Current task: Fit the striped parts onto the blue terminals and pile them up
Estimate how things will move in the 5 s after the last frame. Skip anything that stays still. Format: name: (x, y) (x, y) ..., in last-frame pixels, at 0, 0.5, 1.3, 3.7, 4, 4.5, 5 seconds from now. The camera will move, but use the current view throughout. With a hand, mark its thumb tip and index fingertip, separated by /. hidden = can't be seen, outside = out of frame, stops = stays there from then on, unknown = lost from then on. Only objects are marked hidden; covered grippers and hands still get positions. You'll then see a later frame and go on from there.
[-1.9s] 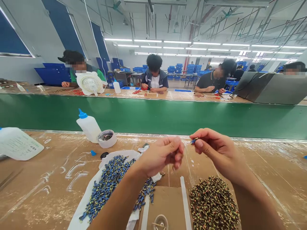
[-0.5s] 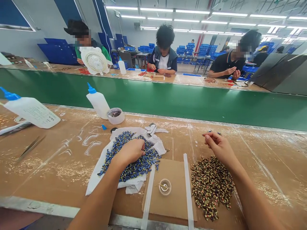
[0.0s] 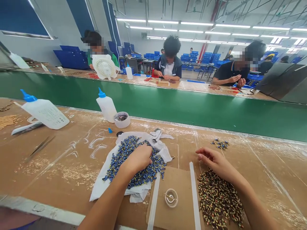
left hand: (148, 161)/(149, 158) (147, 153)/(148, 155) (155, 145)/(153, 145) (107, 145)/(110, 145) (157, 150)/(156, 147) (150, 148)/(152, 145) (152, 141)/(147, 146)
right hand: (199, 155)/(196, 155) (198, 156)/(194, 156) (214, 141)/(213, 139) (207, 156)/(203, 152) (214, 150)/(207, 149) (211, 149)/(206, 149) (206, 152)/(201, 153)

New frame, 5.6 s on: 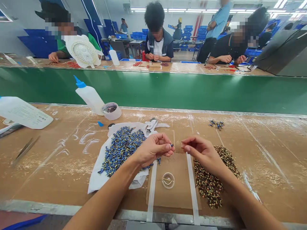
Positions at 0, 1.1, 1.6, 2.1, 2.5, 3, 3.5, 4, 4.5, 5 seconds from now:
thin wooden glue stick: (165, 180) hidden (171, 178) (183, 147) (181, 148) (180, 149) (179, 150) (171, 176) (168, 178) (168, 178)
small blue terminal: (172, 146) hidden hidden (178, 153) (178, 153) (178, 153) (177, 153) hidden hidden hidden
left hand: (174, 146)/(169, 144) (175, 149)/(175, 148) (175, 152)/(177, 151) (179, 156)/(180, 156) (179, 156)/(180, 156) (179, 156)/(178, 157) (179, 157)/(178, 158) (175, 151)/(174, 151) (162, 136)/(164, 136) (166, 141)/(168, 140)
right hand: (186, 147)/(183, 143) (164, 179)/(164, 182) (171, 176)/(172, 180) (187, 144)/(187, 143) (184, 146)/(184, 145) (182, 148)/(182, 148) (181, 151)/(180, 152) (177, 176)/(174, 179) (186, 144)/(182, 142) (174, 142)/(173, 145)

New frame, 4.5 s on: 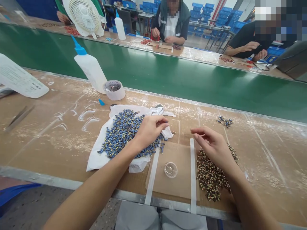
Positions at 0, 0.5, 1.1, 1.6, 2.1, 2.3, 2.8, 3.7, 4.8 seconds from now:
small blue terminal: hidden hidden (179, 133) (181, 135) (177, 142) (177, 143) (181, 136) (182, 139) hidden
small dark striped part: hidden hidden (183, 133) (184, 134) (180, 141) (179, 141) (185, 135) (184, 138) hidden
left hand: (168, 125)/(170, 125) (173, 130)/(174, 130) (178, 136)/(179, 138) (179, 136)/(180, 140) (172, 141)/(173, 147) (172, 142)/(173, 148) (180, 139)/(182, 139) (178, 140)/(176, 149) (161, 148)/(165, 148)
right hand: (194, 136)/(190, 134) (178, 133)/(178, 135) (184, 135)/(184, 135) (186, 137)/(186, 139) (181, 143)/(185, 149) (180, 144)/(185, 149) (186, 137)/(187, 139) (184, 141)/(186, 145) (225, 120)/(229, 116)

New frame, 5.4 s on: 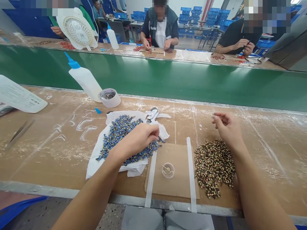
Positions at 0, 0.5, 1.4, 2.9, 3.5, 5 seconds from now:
thin wooden glue stick: (166, 169) (166, 169) hidden (181, 141) (181, 141) (167, 168)
small blue terminal: hidden (168, 138) (169, 135) (178, 145) (177, 145) (173, 142)
left hand: (156, 137)/(155, 140) (168, 139)/(169, 140) (166, 134)/(171, 135) (179, 149)/(178, 148) (178, 149)/(179, 148) (173, 143)/(174, 144)
right hand: (214, 117)/(214, 115) (178, 143)/(175, 145) (162, 168)/(163, 169) (187, 138)/(186, 139) (183, 140)/(183, 141) (203, 144)/(202, 146)

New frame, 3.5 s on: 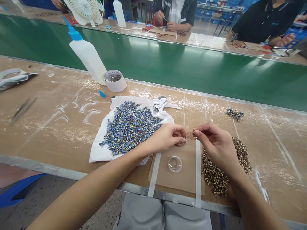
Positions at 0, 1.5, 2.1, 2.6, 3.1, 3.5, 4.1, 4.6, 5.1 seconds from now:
thin wooden glue stick: (190, 134) (173, 160) stops
small blue terminal: (186, 138) (182, 134) (182, 133) (182, 133) (186, 133) (186, 131) (185, 132) (185, 135) (184, 136)
small dark striped part: hidden hidden hidden hidden (193, 129) (190, 129) (189, 130) (188, 135) (187, 134)
left hand: (187, 142)/(187, 142) (182, 135)/(183, 137) (182, 134)/(183, 136) (183, 134)/(183, 135) (186, 135)/(187, 136) (187, 134)/(188, 135) (184, 131)/(183, 135) (180, 133)/(181, 138) (180, 134)/(180, 138)
right hand: (195, 133)/(194, 134) (214, 139)/(212, 141) (215, 131)/(212, 132) (207, 133)/(204, 135) (195, 132)/(193, 130) (191, 133)/(190, 131) (190, 134)/(190, 133) (189, 136)/(190, 141) (187, 137)/(188, 139)

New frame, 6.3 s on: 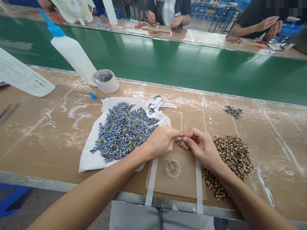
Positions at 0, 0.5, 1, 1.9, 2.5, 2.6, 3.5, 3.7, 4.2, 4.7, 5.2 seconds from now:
thin wooden glue stick: (171, 165) (171, 165) (171, 165) (171, 165) (175, 162) (175, 160) (173, 163) (172, 164) (180, 158) (187, 135) (186, 135)
small blue terminal: (181, 137) (188, 126) hidden hidden hidden hidden hidden hidden hidden hidden hidden
small dark striped part: (183, 135) (192, 125) hidden hidden hidden hidden hidden hidden hidden hidden hidden
small blue terminal: hidden hidden hidden (174, 126) (175, 135) (174, 135) hidden hidden (180, 137) (182, 140) (182, 140)
left hand: (174, 139)/(175, 144) (176, 134)/(179, 138) (160, 132)/(161, 133) (172, 127)/(176, 129) (173, 137)/(176, 137) (173, 137)/(175, 138) (177, 135)/(180, 136) (177, 135)/(180, 136) (179, 139)/(182, 139) (181, 143)/(183, 144) (181, 143)/(182, 145)
right hand: (182, 137)/(184, 142) (195, 126)/(194, 129) (227, 112)/(227, 112) (202, 128)/(200, 133) (177, 165)/(178, 165) (177, 163)/(180, 165) (169, 165)/(168, 164) (175, 163)/(174, 165) (186, 154)/(186, 156) (194, 133)/(194, 132) (191, 135)/(191, 135)

